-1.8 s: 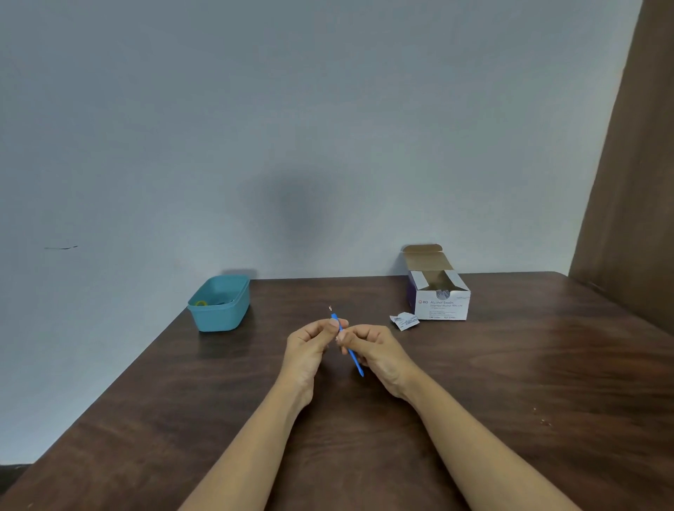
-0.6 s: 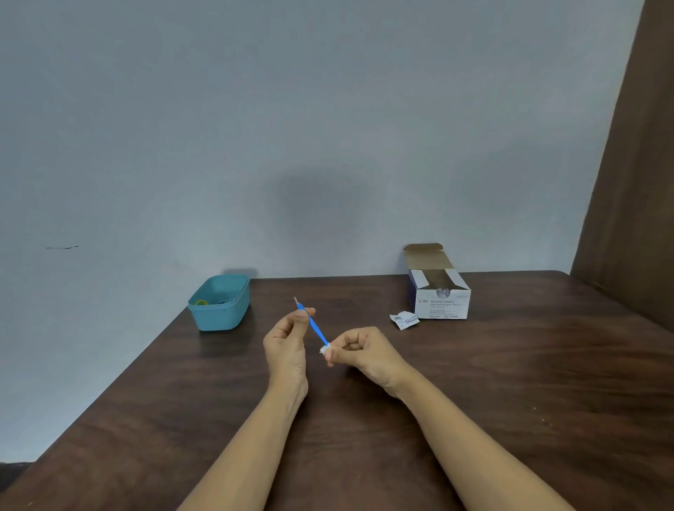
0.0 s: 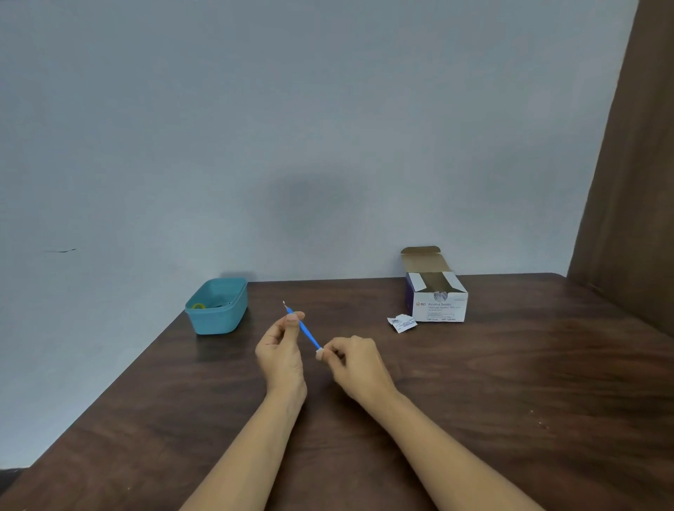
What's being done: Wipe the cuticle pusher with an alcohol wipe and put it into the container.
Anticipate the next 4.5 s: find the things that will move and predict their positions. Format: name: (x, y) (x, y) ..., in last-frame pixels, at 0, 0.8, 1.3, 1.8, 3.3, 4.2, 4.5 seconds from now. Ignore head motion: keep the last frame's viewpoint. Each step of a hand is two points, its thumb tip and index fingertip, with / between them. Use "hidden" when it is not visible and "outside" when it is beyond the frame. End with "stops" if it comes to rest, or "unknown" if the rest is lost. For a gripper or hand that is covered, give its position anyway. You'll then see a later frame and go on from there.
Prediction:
blue cuticle pusher: (303, 329) (326, 336) (336, 342) (339, 341) (249, 285) (214, 299) (221, 304)
small white alcohol wipe: (320, 352) (333, 358) (334, 345) (340, 340) (321, 339) (302, 345) (302, 345)
left hand: (294, 314)/(300, 314) (319, 315)/(328, 318) (333, 323)/(341, 325) (331, 323)/(341, 323) (233, 269)/(237, 270) (214, 288)/(203, 287) (214, 297)/(208, 292)
right hand: (319, 349)/(317, 359) (325, 349)/(324, 362) (331, 331)/(324, 350) (335, 329)/(329, 353) (317, 338)/(324, 356) (299, 338)/(306, 353) (299, 338)/(305, 353)

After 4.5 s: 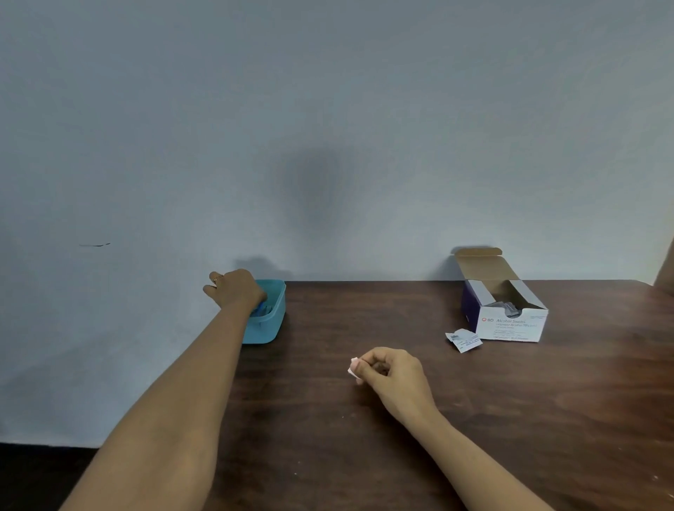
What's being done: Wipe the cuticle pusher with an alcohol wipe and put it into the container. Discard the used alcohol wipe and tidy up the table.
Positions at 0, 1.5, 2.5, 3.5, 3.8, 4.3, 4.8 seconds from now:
small white alcohol wipe: (354, 367) (480, 352) hidden hidden hidden hidden hidden
torn white wipe wrapper: (463, 339) (463, 339) (463, 339) (470, 340) (483, 337) (491, 334) (487, 339)
left hand: (252, 301)/(245, 297) (446, 330)/(433, 330) (463, 341)/(462, 331) (465, 336)/(464, 341) (481, 341)/(479, 335) (497, 352)/(487, 340) (489, 347)/(489, 334)
right hand: (351, 359)/(358, 376) (473, 354)/(479, 345) (484, 345)/(478, 334) (491, 337)/(497, 339) (493, 339)/(497, 341) (496, 342)/(502, 342) (496, 346)/(496, 329)

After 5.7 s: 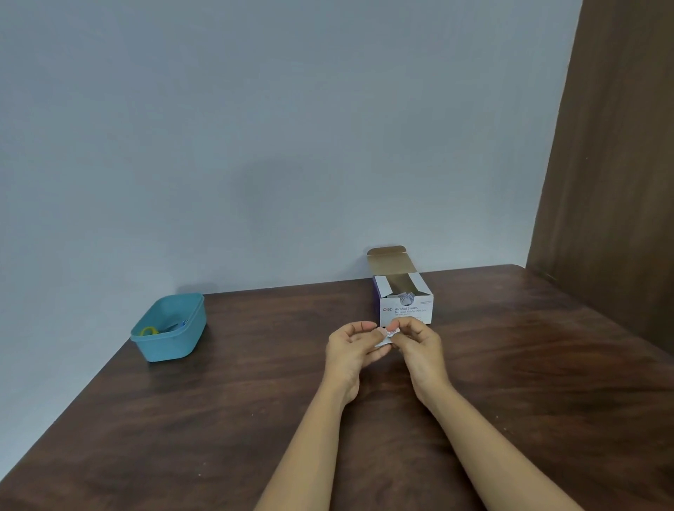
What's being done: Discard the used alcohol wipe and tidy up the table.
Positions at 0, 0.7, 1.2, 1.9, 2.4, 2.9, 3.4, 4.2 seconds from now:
torn white wipe wrapper: (386, 336) (382, 335) (386, 337) (395, 340) (494, 407) outside outside hidden
left hand: (385, 332)/(377, 327) (384, 335)/(375, 326) (383, 336)/(384, 337) (385, 345)/(386, 345) (481, 416)/(483, 400) outside outside outside
right hand: (387, 335)/(385, 332) (384, 329)/(383, 325) (388, 332)/(390, 326) (406, 334)/(399, 327) (509, 392)/(504, 389) outside outside outside

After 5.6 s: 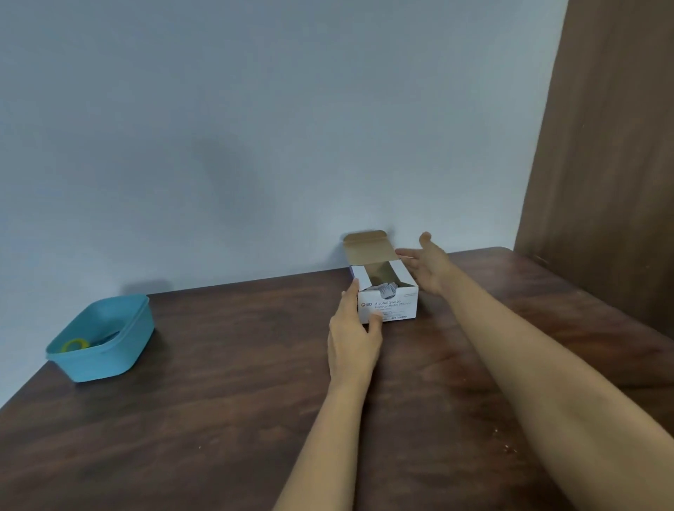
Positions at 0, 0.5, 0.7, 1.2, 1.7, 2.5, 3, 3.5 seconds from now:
teal plastic container: (102, 338) (102, 338) (102, 338) (102, 338) (102, 338) (106, 330) (175, 314) (203, 308)
left hand: (375, 313)/(356, 277) (381, 314)/(355, 278) (378, 316)/(348, 270) (381, 322)/(364, 285) (310, 310)/(264, 283) (133, 331)/(58, 341) (205, 318)/(144, 320) (233, 312)/(153, 307)
right hand: (422, 233)/(392, 256) (421, 229)/(395, 248) (399, 270)/(392, 274) (395, 283)/(389, 284) (402, 313)/(394, 260) (376, 321)/(387, 277) (368, 313)/(374, 275) (366, 316)/(374, 276)

